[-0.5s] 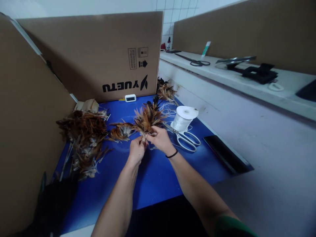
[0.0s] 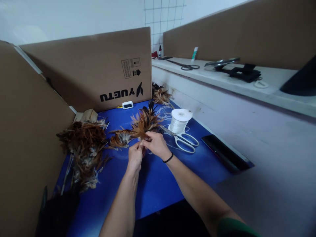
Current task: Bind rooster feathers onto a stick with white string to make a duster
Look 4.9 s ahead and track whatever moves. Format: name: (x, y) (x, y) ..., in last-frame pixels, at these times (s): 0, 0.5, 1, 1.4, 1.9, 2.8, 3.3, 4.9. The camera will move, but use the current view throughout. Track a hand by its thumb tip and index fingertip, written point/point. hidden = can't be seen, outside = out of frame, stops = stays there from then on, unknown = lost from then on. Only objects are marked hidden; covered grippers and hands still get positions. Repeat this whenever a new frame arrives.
rooster feather duster on a stick: (145, 125) (134, 123) (138, 123) (140, 123) (142, 120) (144, 123) (145, 120) (148, 120)
white string: (164, 115) (141, 141) (138, 140) (136, 139) (137, 138) (138, 139) (139, 136) (139, 135)
left hand: (145, 141)/(146, 146) (137, 140)/(137, 145) (139, 141)/(139, 146) (140, 139)/(141, 144) (138, 140)/(138, 135) (142, 143)/(139, 136) (142, 140)/(140, 134) (142, 138)/(141, 134)

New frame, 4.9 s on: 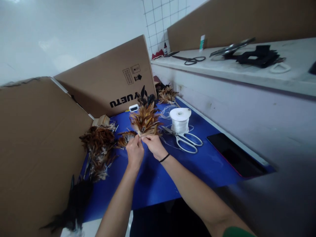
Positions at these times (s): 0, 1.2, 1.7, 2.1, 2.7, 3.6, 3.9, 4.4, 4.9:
rooster feather duster on a stick: (145, 122) (145, 152) (155, 166) (138, 136) (133, 130) (131, 127) (130, 127) (133, 125) (134, 124)
white string: (141, 136) (134, 146) (135, 154) (123, 149) (130, 147) (133, 142) (134, 140) (137, 140) (139, 141)
left hand: (139, 139)/(140, 135) (129, 160)/(133, 157) (131, 171)/(136, 171) (120, 151)/(122, 160) (129, 147)/(132, 148) (134, 143)/(134, 141) (137, 140)/(137, 144) (138, 140)/(138, 142) (138, 140)/(140, 141)
right hand: (142, 137)/(141, 142) (136, 142)/(136, 142) (134, 152)/(134, 150) (135, 142)/(133, 139) (131, 146)/(133, 151) (135, 141)/(135, 145) (136, 140)/(137, 145) (139, 141)/(138, 145) (140, 141)/(140, 144)

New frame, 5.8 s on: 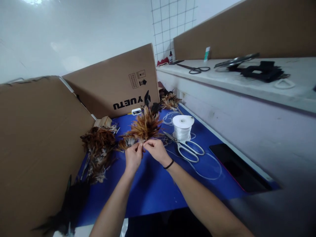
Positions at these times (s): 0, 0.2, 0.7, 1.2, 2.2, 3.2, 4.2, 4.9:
left hand: (143, 144)/(145, 152) (144, 146)/(146, 149) (145, 145)/(147, 144) (145, 145)/(147, 143) (142, 144)/(143, 144) (136, 149)/(138, 143) (140, 147)/(144, 149) (140, 149)/(144, 152)
right hand: (144, 145)/(144, 150) (143, 142)/(145, 149) (145, 141)/(146, 146) (144, 141)/(146, 148) (142, 143)/(140, 147) (141, 147)/(137, 144) (143, 147)/(144, 148) (142, 146)/(143, 147)

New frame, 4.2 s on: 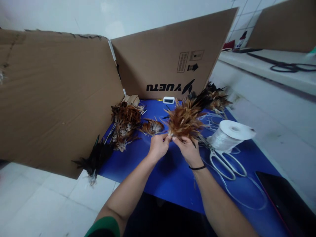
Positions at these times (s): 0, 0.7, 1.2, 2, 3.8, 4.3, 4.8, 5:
rooster feather duster on a stick: (183, 120) (185, 122) (185, 119) (192, 117) (182, 122) (176, 122) (171, 123) (173, 119)
small brown feather tuft: hidden hidden hidden hidden hidden (130, 138) (135, 135) (160, 129)
white string: (171, 136) (171, 136) (173, 135) (179, 132) (174, 137) (183, 142) stops
left hand: (170, 136)/(172, 140) (169, 137)/(171, 142) (170, 136)/(172, 135) (182, 133)/(180, 141) (173, 137)/(170, 143) unknown
right hand: (173, 137)/(172, 138) (173, 136)/(171, 136) (174, 135)/(173, 136) (180, 133)/(180, 136) (177, 140)/(175, 141) (134, 140)/(132, 140) (141, 136)/(138, 138) (163, 130)/(157, 131)

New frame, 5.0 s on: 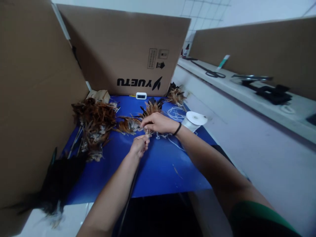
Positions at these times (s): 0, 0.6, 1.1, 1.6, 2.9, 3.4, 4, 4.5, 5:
rooster feather duster on a stick: (151, 115) (155, 117) (156, 116) (157, 115) (155, 118) (155, 117) (154, 116) (154, 115) (159, 114)
small brown feather tuft: (143, 127) (151, 129) (150, 129) (150, 127) hidden hidden hidden hidden hidden
brown feather tuft with white end: hidden hidden hidden hidden hidden (100, 143) (118, 135) (148, 126) (152, 133)
left hand: (150, 133)/(151, 136) (153, 134)/(150, 142) (154, 135)/(151, 142) (153, 137)/(151, 142) (149, 134)/(151, 136) unknown
right hand: (146, 127)/(140, 130) (154, 131)/(152, 133) (153, 132)/(151, 134) (152, 131)/(151, 132) (133, 137)/(129, 140) (106, 144)/(104, 146) (124, 135)/(116, 134) (149, 124)/(146, 125) (152, 130)/(149, 132)

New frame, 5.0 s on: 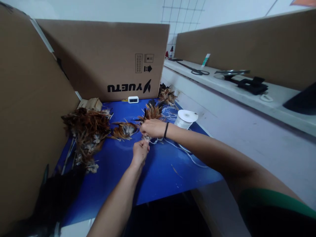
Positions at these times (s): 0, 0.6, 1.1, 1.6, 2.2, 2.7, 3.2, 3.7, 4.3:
white string: (158, 141) (158, 141) hidden hidden (153, 139) (149, 141) (153, 139) (147, 140) (150, 146)
left hand: (150, 139)/(148, 149) (150, 141)/(150, 148) (151, 140)/(150, 145) (150, 141)/(150, 147) (148, 140)/(148, 147) (151, 138)/(148, 144) (151, 138)/(144, 144) (147, 138)/(145, 146) (149, 142)/(149, 151)

